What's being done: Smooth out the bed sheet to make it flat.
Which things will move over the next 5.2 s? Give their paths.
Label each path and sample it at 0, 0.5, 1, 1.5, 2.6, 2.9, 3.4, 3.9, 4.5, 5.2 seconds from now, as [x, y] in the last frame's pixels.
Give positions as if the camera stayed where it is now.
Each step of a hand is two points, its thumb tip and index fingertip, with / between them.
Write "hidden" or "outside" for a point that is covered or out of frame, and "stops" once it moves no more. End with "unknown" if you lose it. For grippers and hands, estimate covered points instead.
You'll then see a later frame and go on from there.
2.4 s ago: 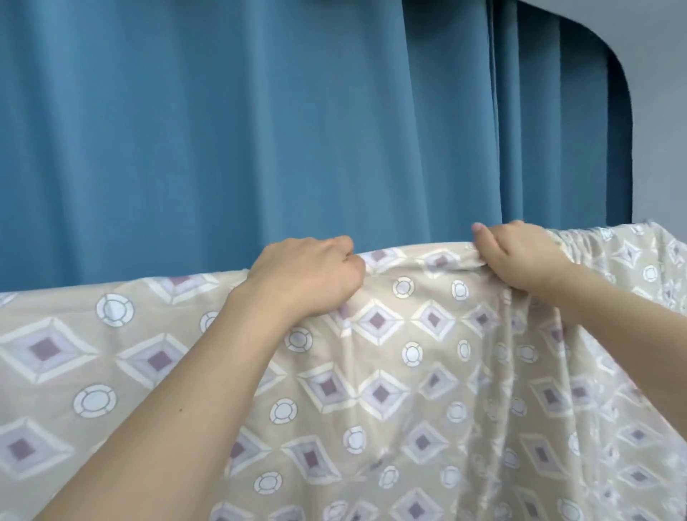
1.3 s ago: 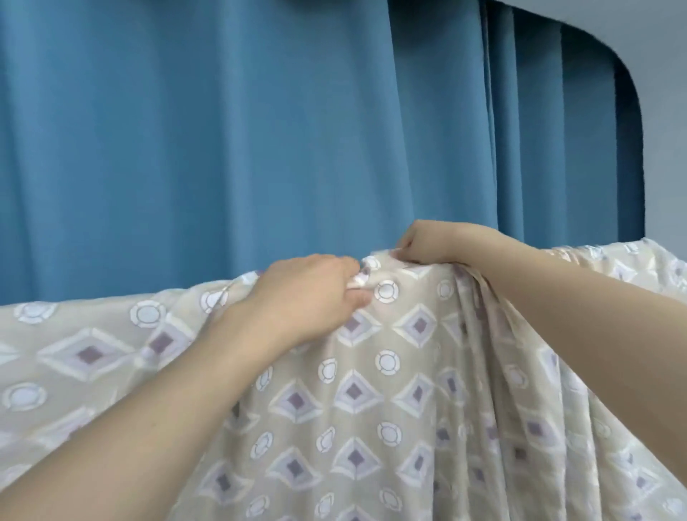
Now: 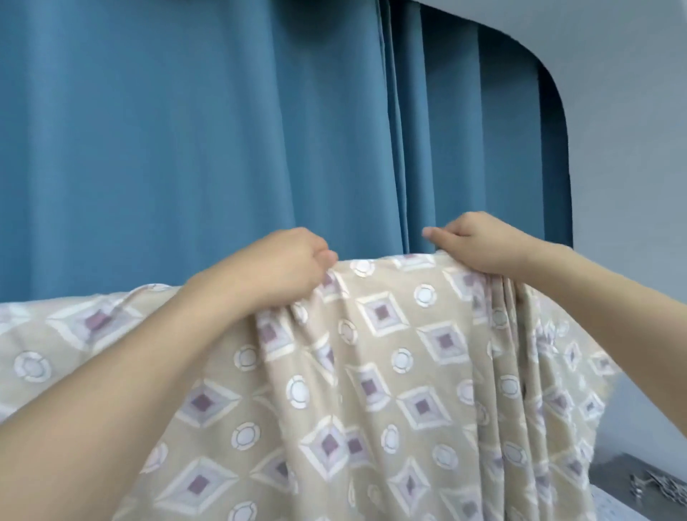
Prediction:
beige diamond-patterned bed sheet: [333, 392] [411, 381] [416, 373] [420, 373] [430, 371] [420, 372] [428, 375] [421, 375] [485, 383] [471, 378]
left hand: [332, 256]/[310, 277] [504, 258]/[464, 253] [457, 256]/[441, 269] [457, 257]/[442, 271] [441, 258]/[439, 257] [433, 256]/[444, 245] [430, 261]/[441, 250] [452, 267]/[437, 263] [562, 259]/[541, 254] [522, 249]/[512, 257]
right hand: [423, 229]/[464, 252] [521, 242]/[520, 271] [559, 259]/[558, 274] [576, 267]/[569, 281] [489, 235]/[488, 248] [540, 246]/[516, 244] [498, 244]/[489, 240] [541, 234]/[534, 242] [607, 305]/[572, 308] [632, 365]/[596, 358]

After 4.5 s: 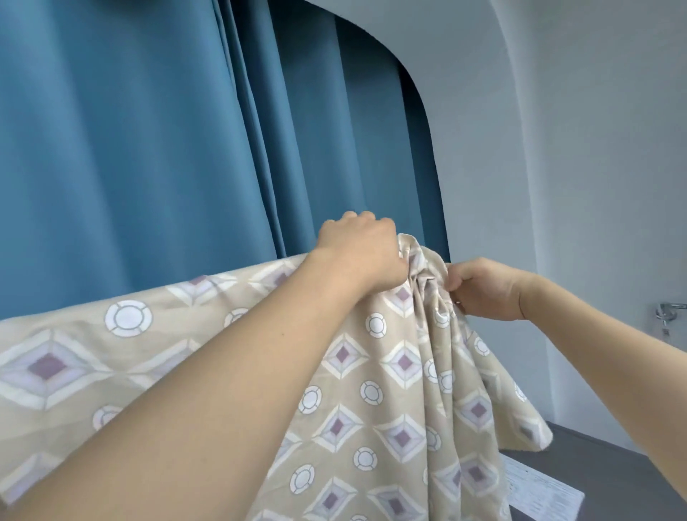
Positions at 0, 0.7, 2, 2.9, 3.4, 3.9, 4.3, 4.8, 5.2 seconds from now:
beige diamond-patterned bed sheet: [338, 397] [332, 391] [285, 394] [117, 495] outside outside [147, 493] [238, 401] [242, 398]
left hand: [397, 250]/[380, 247] [367, 243]/[354, 253] [216, 269]/[206, 279] [131, 261]/[101, 280] outside [66, 309]/[71, 325] [111, 259]/[117, 272] [362, 343]/[349, 332] [351, 319]/[350, 335]
right hand: [444, 291]/[419, 298] [476, 344]/[451, 341] [343, 238]/[341, 254] [238, 243]/[269, 283] [233, 247]/[258, 288] [235, 249]/[253, 290] [306, 230]/[304, 225] [393, 361]/[417, 378] [399, 362]/[437, 375]

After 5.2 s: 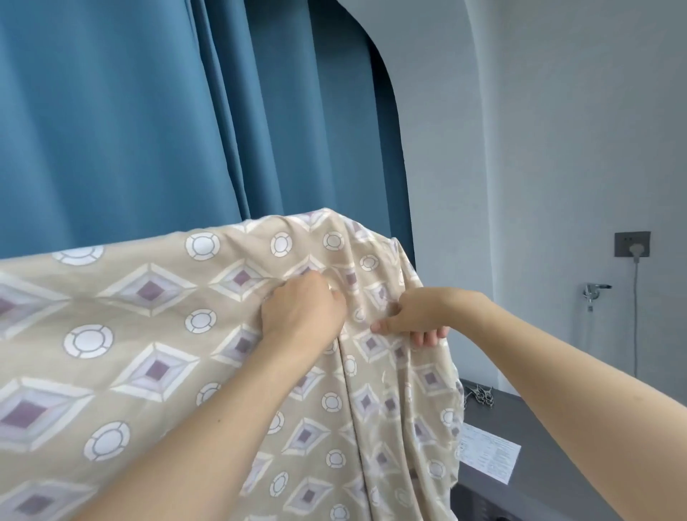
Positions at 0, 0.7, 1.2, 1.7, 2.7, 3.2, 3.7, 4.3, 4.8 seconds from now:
beige diamond-patterned bed sheet: [215, 365] [296, 350] [244, 397] [14, 520] hidden hidden outside hidden hidden
left hand: [328, 286]/[325, 302] [291, 180]/[285, 188] [242, 215]/[229, 223] [26, 248]/[4, 261] unknown
right hand: [370, 329]/[405, 340] [343, 207]/[345, 214] [340, 206]/[346, 239] [163, 203]/[201, 260] outside outside outside outside unknown

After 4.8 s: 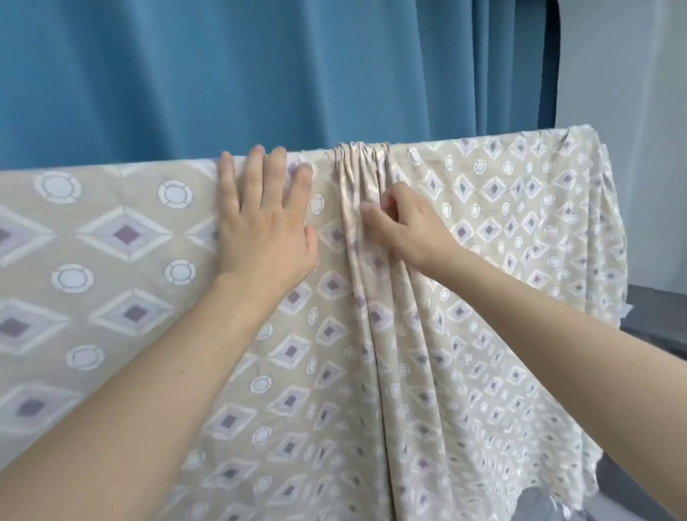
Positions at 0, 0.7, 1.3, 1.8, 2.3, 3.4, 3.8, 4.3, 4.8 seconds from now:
beige diamond-patterned bed sheet: [349, 333] [282, 403] [214, 452] [181, 469] [212, 461] [234, 456] [244, 446] [217, 470] [213, 488]
left hand: [304, 224]/[294, 169] [217, 407]/[181, 349] outside outside outside outside outside outside outside
right hand: [366, 204]/[388, 215] [306, 378]/[321, 393] outside/[212, 519] outside outside outside outside outside outside

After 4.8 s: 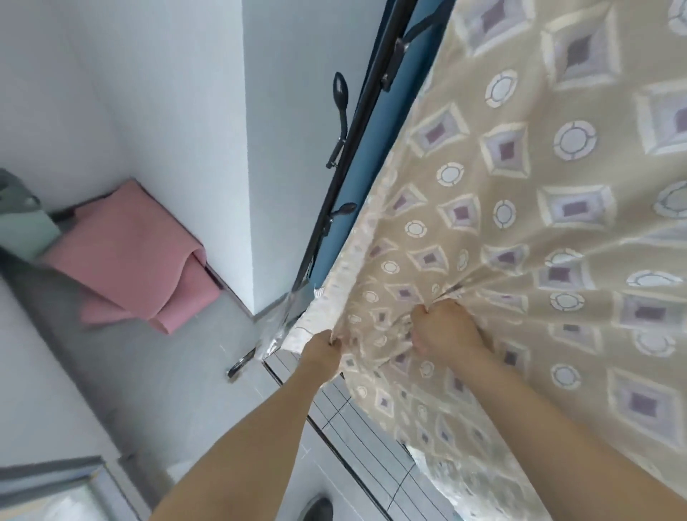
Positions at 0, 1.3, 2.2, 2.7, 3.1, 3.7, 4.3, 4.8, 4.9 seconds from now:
beige diamond-patterned bed sheet: [526, 269] [459, 256] outside outside outside outside [555, 3] outside outside
left hand: [337, 338]/[338, 348] [304, 281]/[316, 273] [418, 104]/[402, 125] outside unknown
right hand: [426, 316]/[425, 332] [341, 286]/[353, 303] outside unknown

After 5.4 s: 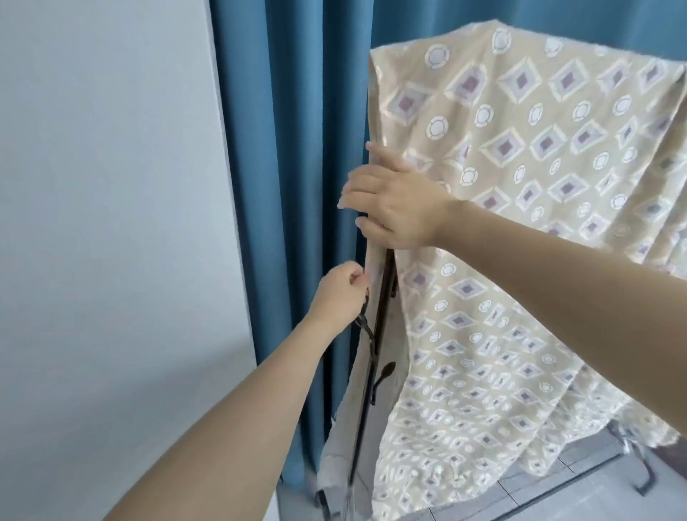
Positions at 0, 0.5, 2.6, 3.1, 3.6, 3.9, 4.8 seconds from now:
beige diamond-patterned bed sheet: [515, 290] [527, 284] [514, 252] [491, 254] [458, 275] [447, 281] [457, 296]
left hand: [363, 273]/[362, 288] [420, 369]/[392, 338] [378, 270]/[391, 272] [362, 258]/[369, 264] [324, 297]/[323, 315] [307, 340]/[294, 330] [318, 412]/[309, 420]
right hand: [363, 215]/[351, 204] [388, 289]/[402, 271] unknown

